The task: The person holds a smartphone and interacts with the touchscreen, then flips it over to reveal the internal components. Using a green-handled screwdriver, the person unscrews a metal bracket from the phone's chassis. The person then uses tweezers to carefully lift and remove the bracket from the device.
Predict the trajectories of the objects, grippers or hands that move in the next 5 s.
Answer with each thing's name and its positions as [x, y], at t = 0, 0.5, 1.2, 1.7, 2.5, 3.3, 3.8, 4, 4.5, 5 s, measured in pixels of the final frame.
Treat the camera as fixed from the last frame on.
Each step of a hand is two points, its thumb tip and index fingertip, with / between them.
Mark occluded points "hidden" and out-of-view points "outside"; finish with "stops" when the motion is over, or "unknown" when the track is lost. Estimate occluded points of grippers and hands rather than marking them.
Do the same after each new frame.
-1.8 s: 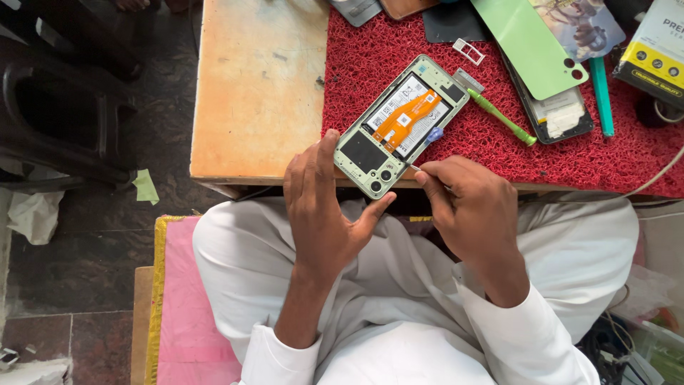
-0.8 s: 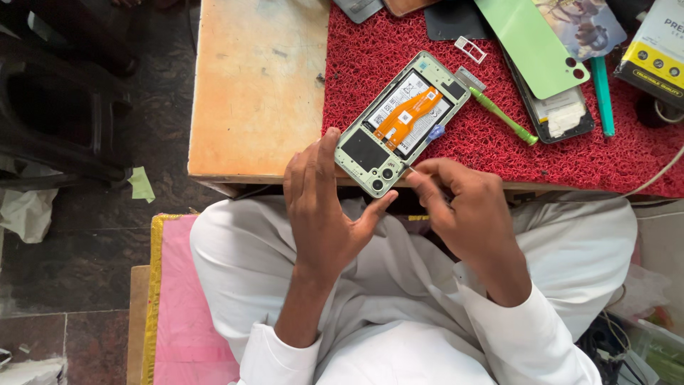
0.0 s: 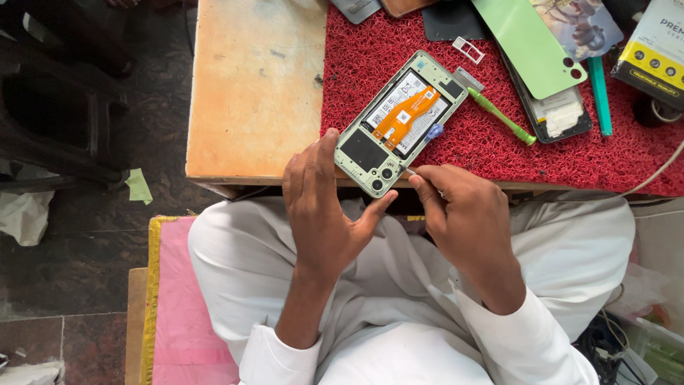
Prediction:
opened green smartphone: [401, 124] [402, 124] [403, 123] [406, 124] [406, 124] [406, 124] [406, 116] [402, 123] [380, 128] [381, 124]
metal tweezers: [421, 179] [425, 185] [417, 183] [413, 189] hidden [426, 215] [472, 53] [461, 62] [475, 93] [464, 84]
left hand: [394, 193]/[328, 131] [394, 194]/[327, 132] [395, 192]/[327, 132] [391, 199]/[328, 142] [396, 369]/[399, 362] [440, 231]/[443, 207] [399, 182]/[356, 102] [413, 194]/[369, 103] [341, 181]/[366, 86] [338, 174]/[358, 86]
right hand: [416, 179]/[417, 174] [412, 184]/[417, 174] [411, 183]/[413, 175] [412, 199]/[410, 199] [503, 364]/[495, 337] [427, 254]/[411, 222] [478, 62]/[471, 45] [463, 69]/[457, 53] [479, 99]/[473, 88] [467, 92]/[459, 79]

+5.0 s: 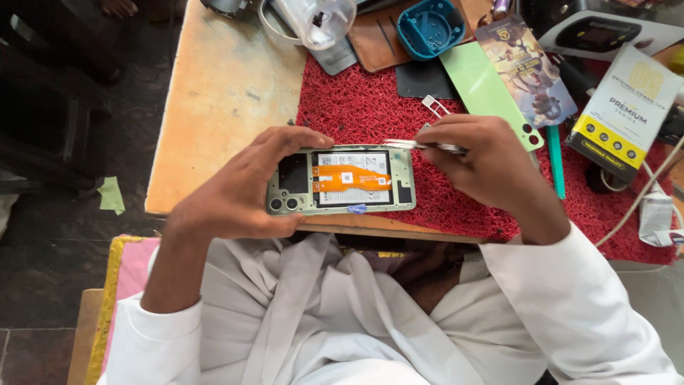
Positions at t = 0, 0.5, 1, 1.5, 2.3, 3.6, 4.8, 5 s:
opened green smartphone: [340, 181] [338, 179] [338, 174] [341, 176] [343, 174] [340, 179] [362, 203] [367, 206]
metal tweezers: [425, 145] [428, 151] [422, 150] [418, 151] [427, 150] [429, 157] [419, 158] [423, 163]
left hand: [295, 224]/[321, 141] [293, 220]/[317, 142] [295, 220]/[316, 146] [295, 221]/[312, 159] [304, 224]/[322, 146] [304, 225]/[321, 153] [350, 257]/[338, 207] [360, 260]/[344, 214]
right hand: [428, 153]/[421, 140] [440, 156]/[433, 146] [434, 154]/[432, 147] [436, 157]/[424, 148] [429, 155]/[427, 142] [428, 164]/[426, 149] [419, 156]/[418, 148] [412, 166]/[411, 152]

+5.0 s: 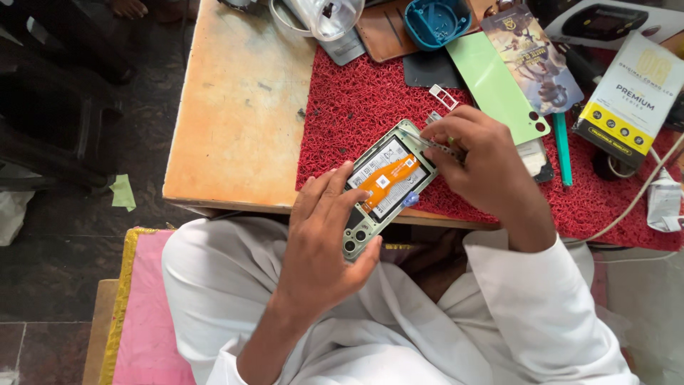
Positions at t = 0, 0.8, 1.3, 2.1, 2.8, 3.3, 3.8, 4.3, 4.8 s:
metal tweezers: [436, 145] [429, 135] [428, 134] [428, 132] [426, 134] [431, 135] [440, 132] [471, 112] [464, 103]
right hand: [425, 148]/[424, 135] [417, 139]/[426, 128] [423, 139]/[425, 127] [422, 134]/[423, 123] [417, 139]/[420, 124] [412, 137]/[414, 129] [430, 137]/[429, 126] [421, 124]/[417, 119] [416, 132]/[403, 123]

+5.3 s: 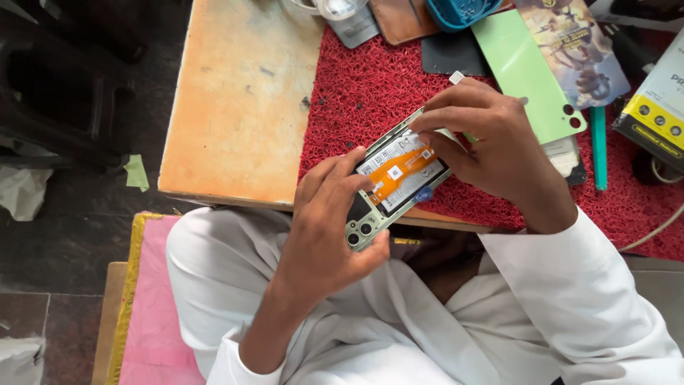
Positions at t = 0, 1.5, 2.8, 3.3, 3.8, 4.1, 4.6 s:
metal tweezers: [476, 115] [382, 289] [397, 300] [399, 314] [394, 256] [463, 210] [472, 153]
left hand: [379, 230]/[366, 181] [352, 306]/[359, 322] [369, 312]/[383, 334] [373, 318]/[372, 352] [364, 285]/[382, 284] [458, 249]/[460, 216] [491, 203]/[476, 157]
right hand: [420, 135]/[414, 120] [528, 313]/[512, 268] [453, 293]/[444, 277] [455, 313]/[484, 311] [550, 188]/[552, 175] [470, 237]/[473, 199] [480, 174]/[474, 135]

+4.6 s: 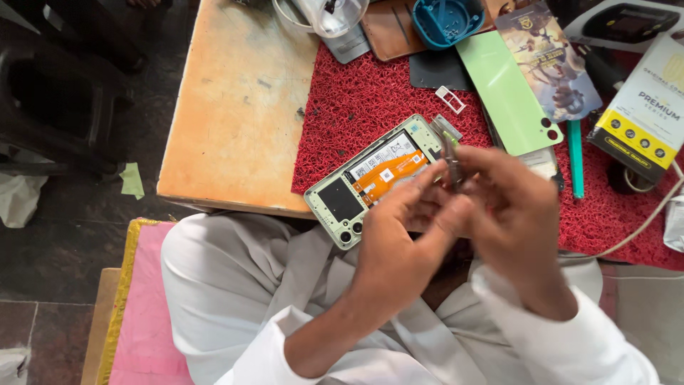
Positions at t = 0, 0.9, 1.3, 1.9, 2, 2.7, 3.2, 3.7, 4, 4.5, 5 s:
metal tweezers: [451, 163] [431, 124] [420, 125] [423, 124] [425, 125] [431, 134] [428, 139] [411, 137] [415, 149] [404, 141] [423, 143]
left hand: [466, 209]/[455, 166] [393, 232]/[364, 163] [391, 231]/[365, 164] [388, 227]/[364, 165] stops
right hand: [460, 183]/[454, 146] [452, 130]/[431, 118] [452, 125]/[427, 121] [451, 125]/[433, 116] [451, 126]/[434, 115] [435, 140]/[430, 123] [419, 148]/[418, 134] [416, 143]/[407, 131] [412, 142]/[406, 135] [409, 138]/[404, 134] [402, 148]/[402, 136]

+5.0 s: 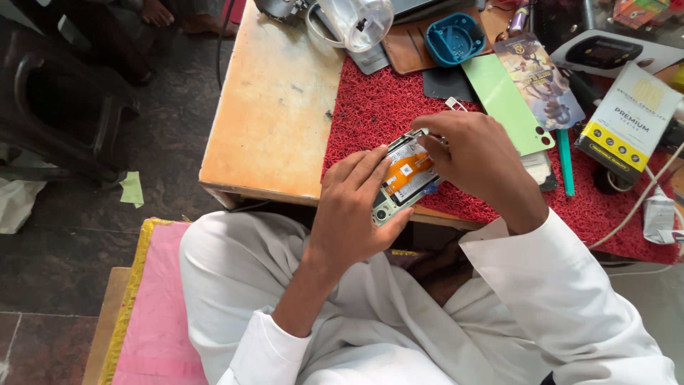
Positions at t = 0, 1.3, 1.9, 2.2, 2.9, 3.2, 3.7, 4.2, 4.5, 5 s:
metal tweezers: [436, 138] [428, 143] [432, 135] [427, 135] [466, 115] [470, 116] [429, 138] [428, 136] [421, 143] [423, 141]

